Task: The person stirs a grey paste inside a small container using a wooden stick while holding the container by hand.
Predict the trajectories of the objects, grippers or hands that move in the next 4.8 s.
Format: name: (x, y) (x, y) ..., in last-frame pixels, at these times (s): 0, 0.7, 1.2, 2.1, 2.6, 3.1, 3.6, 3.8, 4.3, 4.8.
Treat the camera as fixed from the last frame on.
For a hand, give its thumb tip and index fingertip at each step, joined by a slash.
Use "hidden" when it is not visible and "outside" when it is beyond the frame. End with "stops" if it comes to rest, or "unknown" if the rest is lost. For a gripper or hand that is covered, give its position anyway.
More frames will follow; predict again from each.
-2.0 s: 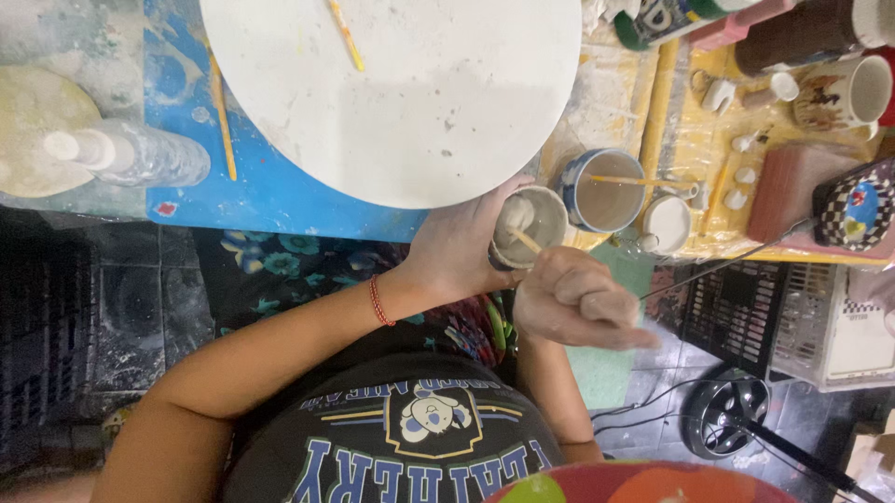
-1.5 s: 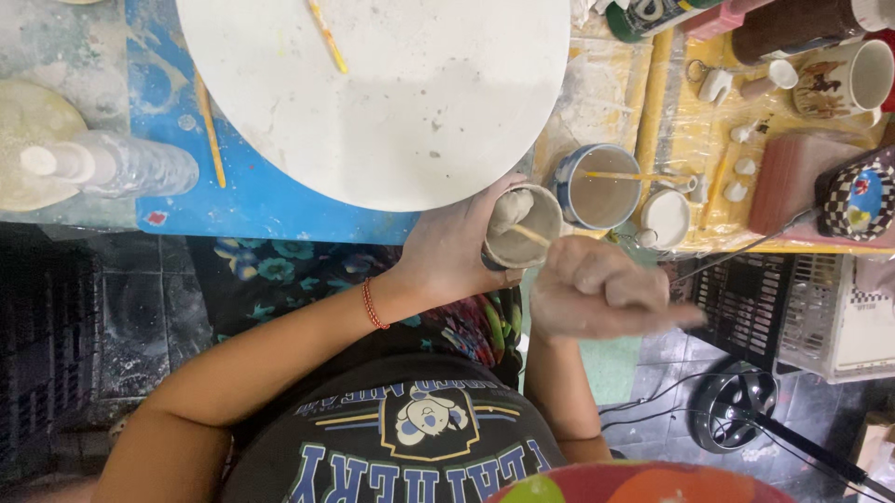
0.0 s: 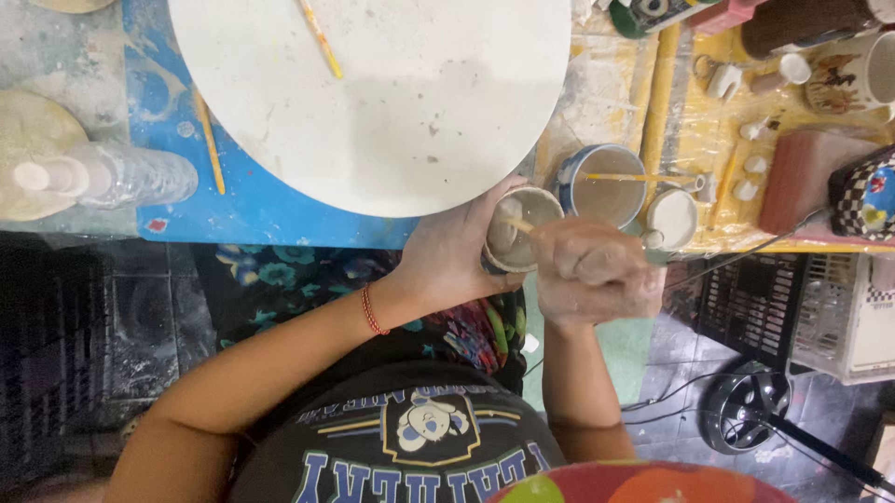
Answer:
wooden stirring stick: (522, 225) (577, 252) (578, 249) (540, 225) (536, 233) (541, 221) (540, 245) (529, 245) (538, 204) (544, 209)
right hand: (660, 267)/(596, 288) (757, 346)/(670, 325) (748, 341)/(690, 316) (711, 304)/(621, 289) (674, 326)/(603, 306) (685, 334)/(603, 306) (705, 250)/(647, 267) (667, 277)/(626, 286) (680, 238)/(619, 255) (714, 154)/(636, 202)

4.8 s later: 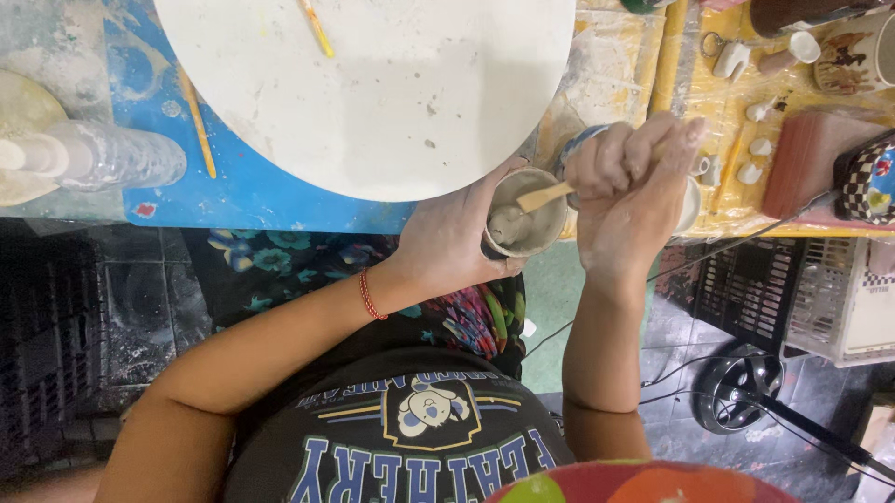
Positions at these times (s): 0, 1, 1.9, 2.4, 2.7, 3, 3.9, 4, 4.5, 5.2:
small cup of grey paste: (524, 214) (526, 213) (537, 215) (557, 212) (557, 212) (557, 212) (557, 212) (557, 212) (528, 210) (525, 212)
wooden stirring stick: (547, 196) (563, 238) (542, 207) (546, 210) (550, 207) (551, 200) (573, 212) (569, 208) (536, 220) (517, 234)
left hand: (522, 266)/(521, 162) (526, 267)/(522, 158) (532, 281)/(521, 150) (493, 246)/(501, 210) (482, 243)/(485, 216) (485, 236)/(491, 197) (549, 238)/(548, 194) (524, 272)/(510, 245) (521, 261)/(499, 159) (521, 268)/(516, 154)
right hand: (725, 138)/(642, 188) (732, 347)/(643, 323) (710, 258)/(626, 260) (709, 260)/(624, 260) (707, 267)/(624, 257) (691, 268)/(612, 259) (731, 318)/(645, 293) (727, 308)/(643, 284) (699, 290)/(623, 279) (646, 324)/(588, 294)

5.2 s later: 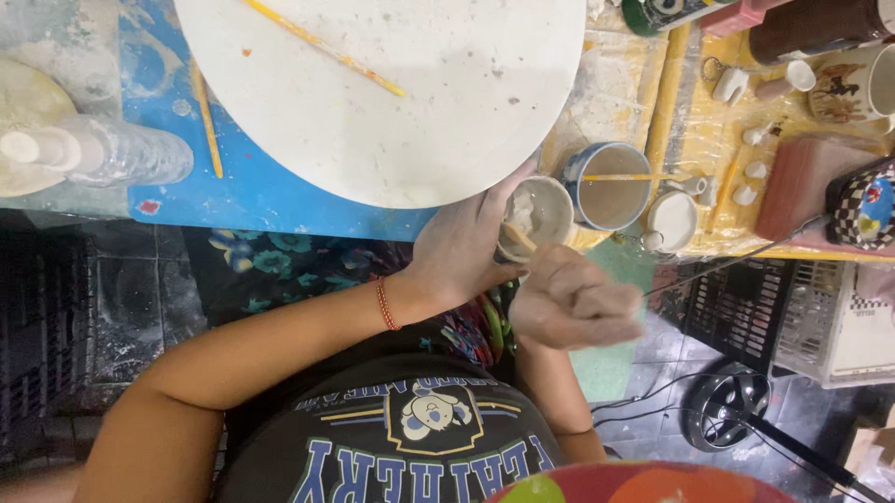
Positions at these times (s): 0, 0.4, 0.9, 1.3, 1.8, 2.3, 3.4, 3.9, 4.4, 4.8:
wooden stirring stick: (522, 239) (521, 240) (548, 231) (535, 229) (537, 215) (533, 215) (543, 227) (540, 220) (547, 221) (552, 234)
left hand: (523, 273)/(524, 160) (526, 274)/(526, 169) (539, 269)/(528, 165) (535, 268)/(530, 164) (530, 268)/(525, 159) (536, 259)/(527, 156) stops
right hand: (645, 329)/(589, 300) (635, 356)/(576, 315) (671, 345)/(615, 308) (698, 321)/(620, 296) (703, 260)/(629, 261) (715, 223)/(641, 250) (702, 251)/(646, 271) (672, 219)/(653, 239) (703, 233)/(644, 265) (662, 301)/(622, 304)

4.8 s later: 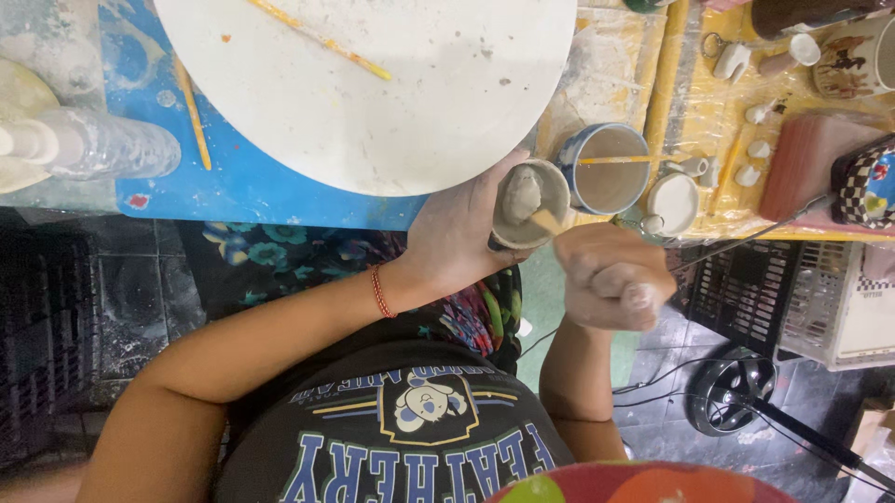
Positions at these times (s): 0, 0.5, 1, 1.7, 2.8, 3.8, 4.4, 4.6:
wooden stirring stick: (548, 224) (541, 227) (528, 214) (522, 231) (552, 232) (515, 209) (525, 203) (526, 208)
left hand: (535, 252)/(522, 148) (534, 254)/(526, 150) (534, 252)/(523, 145) (534, 256)/(536, 161) (534, 256)/(531, 155) stops
right hand: (661, 290)/(621, 294) (704, 316)/(625, 299) (698, 247)/(621, 267) (541, 271)/(571, 316) (688, 335)/(611, 329) (647, 271)/(589, 285) (658, 250)/(604, 266) (651, 250)/(600, 269)

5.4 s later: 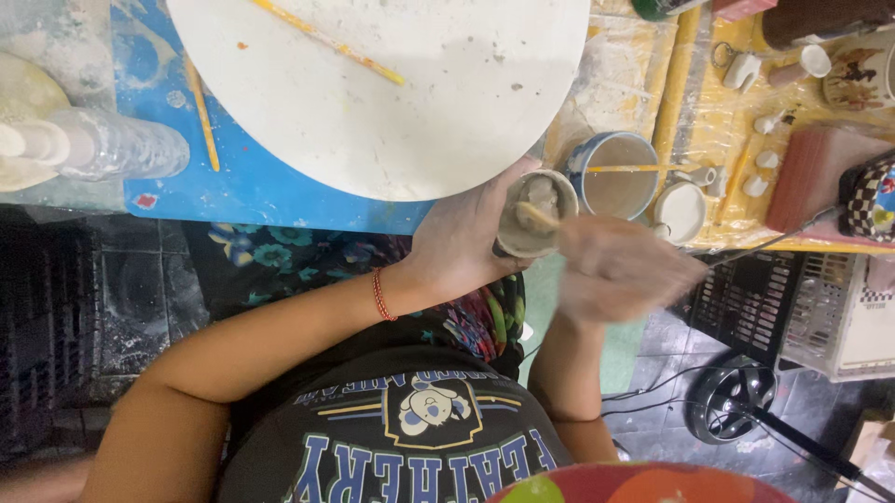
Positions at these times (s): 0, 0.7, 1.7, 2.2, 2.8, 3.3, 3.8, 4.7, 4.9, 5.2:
wooden stirring stick: (540, 217) (580, 232) (564, 229) (573, 247) (564, 225) (541, 213) (556, 218) (602, 232) (548, 213) (546, 206)
right hand: (688, 272)/(623, 273) (758, 315)/(668, 306) (745, 322)/(680, 313) (703, 339)/(662, 336) (732, 321)/(648, 302) (601, 245)/(600, 267) (707, 272)/(643, 279) (734, 308)/(660, 305) (689, 271)/(629, 278) (711, 260)/(642, 270)

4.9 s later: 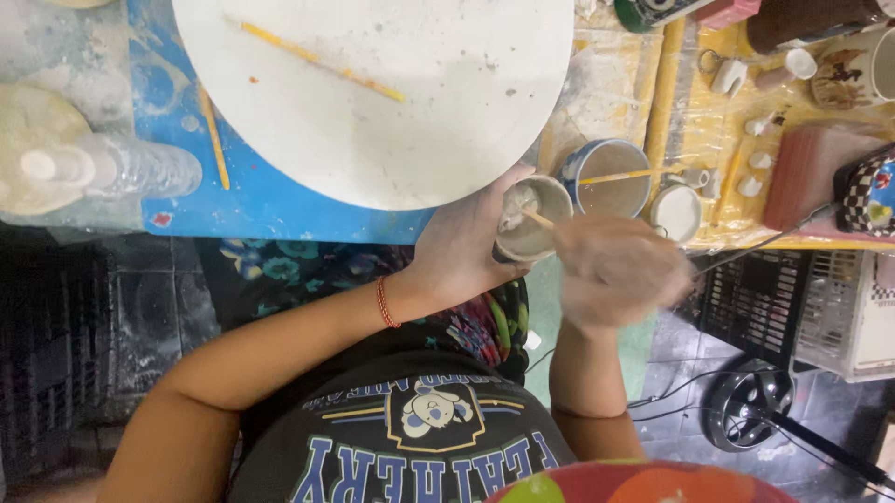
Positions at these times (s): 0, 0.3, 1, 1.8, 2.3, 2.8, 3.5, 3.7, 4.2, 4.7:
wooden stirring stick: (540, 219) (538, 213) (530, 214) (546, 220) (523, 217) (562, 234) (519, 211) (552, 229) (551, 228) (529, 217)
right hand: (676, 271)/(621, 280) (696, 260)/(634, 272) (680, 269)/(615, 279) (712, 299)/(624, 289) (628, 264)/(610, 278) (655, 283)/(629, 302) (602, 260)/(586, 273) (641, 280)/(618, 286) (693, 312)/(646, 302) (596, 265)/(586, 281)

